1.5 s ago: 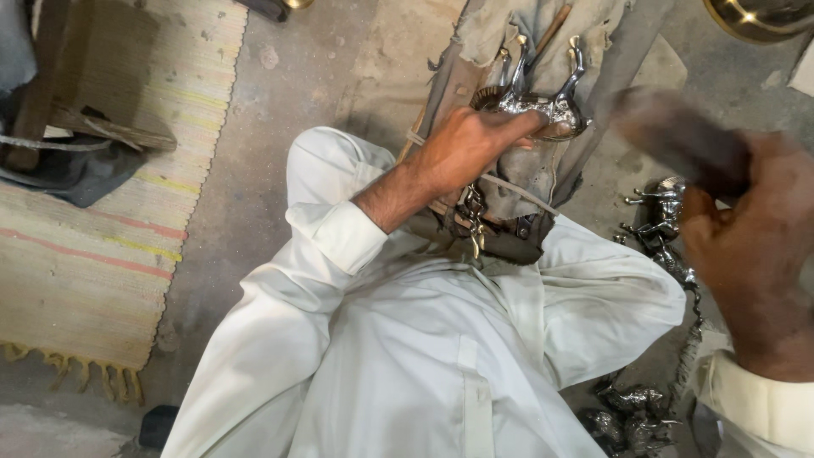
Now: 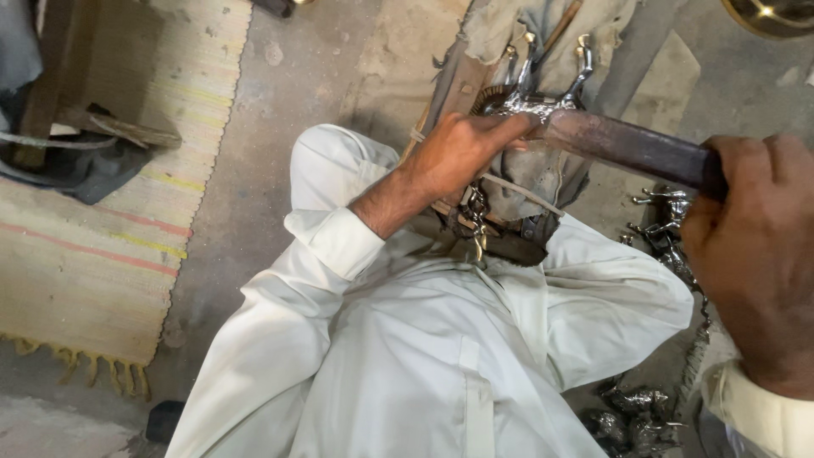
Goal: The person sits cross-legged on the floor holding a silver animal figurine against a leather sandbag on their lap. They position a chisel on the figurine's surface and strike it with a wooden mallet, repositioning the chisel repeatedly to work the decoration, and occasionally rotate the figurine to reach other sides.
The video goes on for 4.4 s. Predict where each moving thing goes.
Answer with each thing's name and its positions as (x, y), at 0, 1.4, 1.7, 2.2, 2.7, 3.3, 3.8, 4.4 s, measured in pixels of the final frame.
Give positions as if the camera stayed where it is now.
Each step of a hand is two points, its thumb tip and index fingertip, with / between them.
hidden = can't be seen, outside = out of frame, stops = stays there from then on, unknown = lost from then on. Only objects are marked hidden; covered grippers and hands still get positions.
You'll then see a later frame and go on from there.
dark wooden mallet: (674, 160) (707, 102) (666, 120) (668, 115) (709, 94) (668, 115) (693, 112) (704, 106)
small wooden-handled chisel: (521, 132) (531, 117) (524, 121) (527, 120) (531, 121) (524, 123) (525, 121) (529, 119)
left hand: (496, 150)/(530, 119) (508, 143)/(514, 117) (491, 150)/(517, 114) (513, 146)/(515, 113) (502, 150)/(514, 122) (509, 149)/(510, 124) (498, 150)/(510, 121) (510, 151)/(521, 116)
right hand: (713, 196)/(720, 163) (701, 144)/(717, 126) (698, 145)/(712, 120) (709, 142)/(713, 114) (697, 136)/(718, 105) (701, 140)/(715, 115) (696, 136)/(718, 110) (690, 150)/(707, 115)

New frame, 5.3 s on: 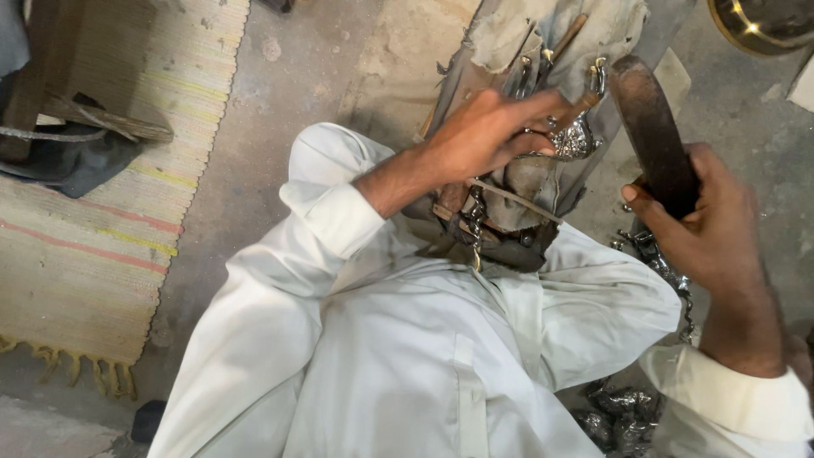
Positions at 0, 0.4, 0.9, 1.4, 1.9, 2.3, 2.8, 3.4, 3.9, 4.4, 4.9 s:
dark wooden mallet: (661, 155) (719, 193) (742, 180) (720, 182) (708, 191) (665, 183) (664, 178) (714, 146) (726, 127) (724, 131) (645, 165)
small wooden-handled chisel: (571, 113) (578, 140) (579, 135) (577, 135) (569, 142) (552, 150) (549, 146) (550, 124) (547, 119) (545, 127) (520, 107)
left hand: (550, 147)/(560, 109) (543, 154)/(569, 130) (534, 149)/(565, 124) (540, 152)/(561, 125) (523, 151)/(560, 128) (510, 152)/(548, 133) (520, 153)/(542, 133) (528, 153)/(540, 117) (524, 153)/(532, 114) (507, 156)/(531, 121) (508, 142)/(517, 105)
right hand: (624, 190)/(658, 176) (680, 208)/(713, 184) (710, 223)/(726, 197) (701, 202)/(736, 187) (701, 226)/(723, 197) (709, 236)/(709, 208) (703, 222)/(708, 196) (697, 185)/(724, 164) (690, 169)/(717, 139) (682, 169)/(701, 155) (618, 201)/(654, 191)

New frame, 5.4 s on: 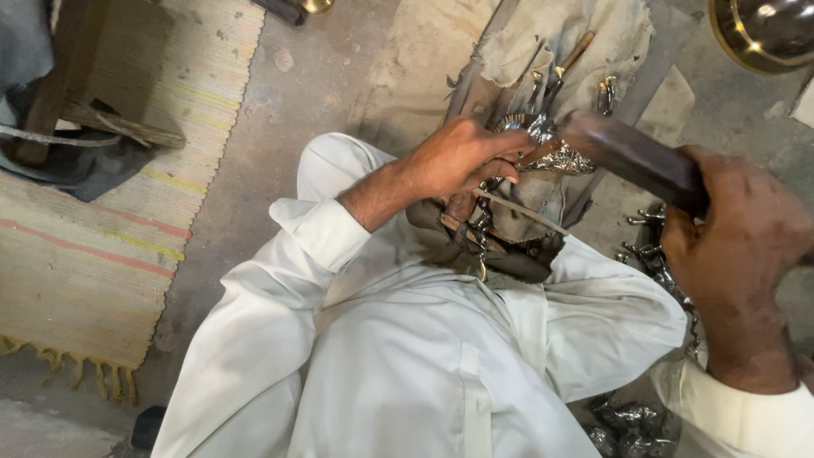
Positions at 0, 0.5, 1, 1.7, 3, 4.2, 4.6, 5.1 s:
dark wooden mallet: (655, 169) (682, 168) (652, 163) (637, 160) (632, 164) (660, 157) (655, 157) (650, 148)
small wooden-handled chisel: (539, 151) (528, 155) (524, 152) (514, 155) (491, 136) (523, 151) stops
left hand: (513, 177)/(535, 144) (503, 171)/(527, 147) (503, 167)/(527, 143) (488, 168)/(528, 137) (494, 147)/(505, 138) (503, 170)/(527, 141) (501, 166)/(528, 134) (499, 161)/(521, 136)
right hand: (682, 206)/(691, 169) (692, 210)/(700, 169) (693, 204)/(700, 167) (687, 196)/(693, 159) (683, 202)/(684, 166) (694, 188)/(707, 158) (702, 195)/(708, 156) (694, 178)/(699, 150)

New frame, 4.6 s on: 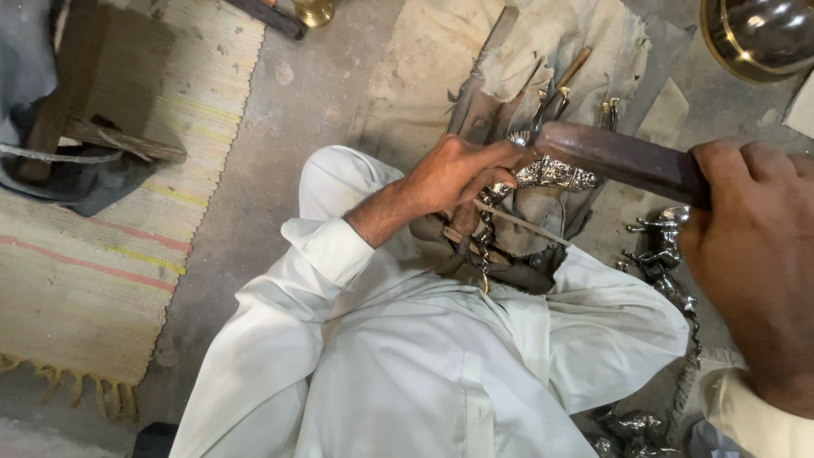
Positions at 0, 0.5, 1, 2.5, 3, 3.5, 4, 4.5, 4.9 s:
dark wooden mallet: (655, 168) (650, 160) (658, 173) (613, 247) (610, 250) (584, 277) (614, 272) (642, 274) (666, 246)
small wooden-handled chisel: (521, 162) (518, 160) (463, 97) (464, 127) (450, 207) (519, 209) (534, 160) (498, 168) (497, 167)
silver horned animal figurine: (546, 173) (546, 173) (546, 173) (533, 151) (525, 153) (533, 147) (534, 169) (524, 175) (529, 176)
thin beige strap: (514, 221) (514, 221) (514, 221) (514, 221) (509, 215) (541, 228) (563, 187) (549, 179) (553, 180)
left hand: (501, 177)/(528, 146) (500, 172)/(522, 148) (473, 132)/(474, 109) (487, 149)/(471, 108) (470, 220)/(463, 195) (511, 206)/(518, 196) (521, 161)/(529, 144) (514, 176)/(479, 151) (508, 178)/(490, 145)
right hand: (702, 206)/(707, 167) (694, 189)/(699, 162) (614, 199)/(634, 191) (571, 266)/(590, 254) (581, 263)/(603, 252) (571, 275)/(585, 266) (579, 276)/(596, 265) (601, 275)/(621, 257) (608, 257)/(621, 252)

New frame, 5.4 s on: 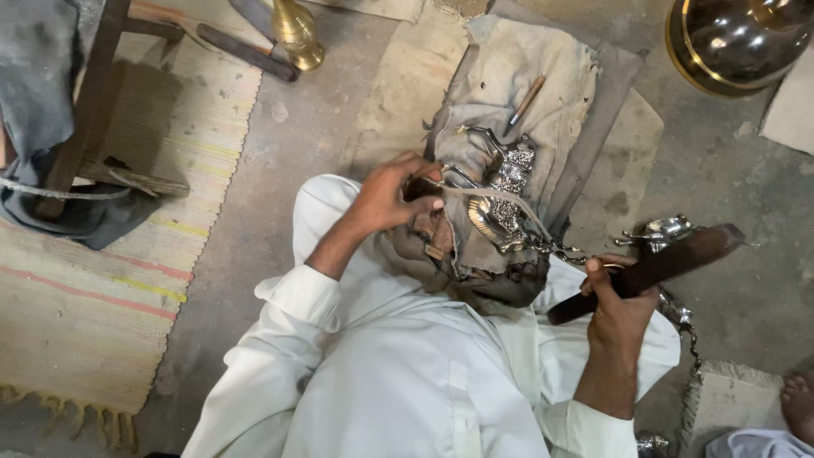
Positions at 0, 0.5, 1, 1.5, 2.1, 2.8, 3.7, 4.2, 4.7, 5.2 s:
dark wooden mallet: (649, 271) (652, 271) (653, 271) (661, 278) (659, 247) (642, 220) (686, 192) (724, 169) (692, 167) (635, 185)
small wooden-handled chisel: (426, 186) (416, 153) (417, 117) (439, 140) (525, 187) (529, 196) (530, 195) (523, 185) (523, 192) (519, 193)
thin beige strap: (496, 195) (489, 191) (494, 184) (533, 214) stops
left hand: (438, 205)/(437, 172) (434, 170)/(418, 170) (436, 140)/(427, 128) (454, 176)/(452, 142) (509, 209)/(523, 176) (501, 210)/(522, 189) (497, 216)/(518, 192) (510, 212)/(512, 183) (494, 215)/(516, 185) (506, 217)/(516, 181)
right hand: (588, 265)/(603, 260) (595, 255)/(608, 261) (597, 258)/(606, 264) (640, 279)/(641, 263) (631, 270)/(662, 241) (655, 251)/(662, 202) (665, 213)/(692, 191) (674, 200)/(711, 184) (666, 193)/(694, 167) (674, 220)/(664, 171)

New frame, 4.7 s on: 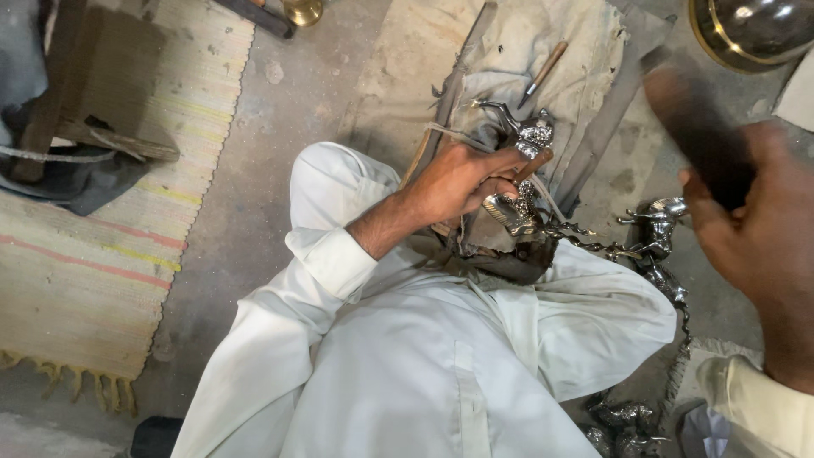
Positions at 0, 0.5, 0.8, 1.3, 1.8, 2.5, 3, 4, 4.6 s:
dark wooden mallet: (712, 146) (651, 164) (698, 145) (671, 162) (657, 167) (664, 173) (685, 172) (683, 183) (644, 201)
small wooden-handled chisel: (532, 167) (528, 168) (530, 169) (529, 169) (522, 174) (527, 192) stops
left hand: (500, 191)/(525, 160) (513, 193)/(526, 156) (508, 193)/(523, 159) (517, 198)/(520, 168) (511, 199)/(512, 175) (494, 206)/(519, 189) (494, 212)/(514, 190) (497, 211)/(519, 192) (513, 207)/(518, 191)
right hand: (682, 173)/(714, 146) (688, 201)/(684, 150) (683, 186)/(702, 150) (688, 200)/(694, 159) (693, 196)/(695, 161) (701, 200)/(696, 164) (703, 207)/(709, 179) (693, 210)/(704, 186) (712, 241)/(704, 210)

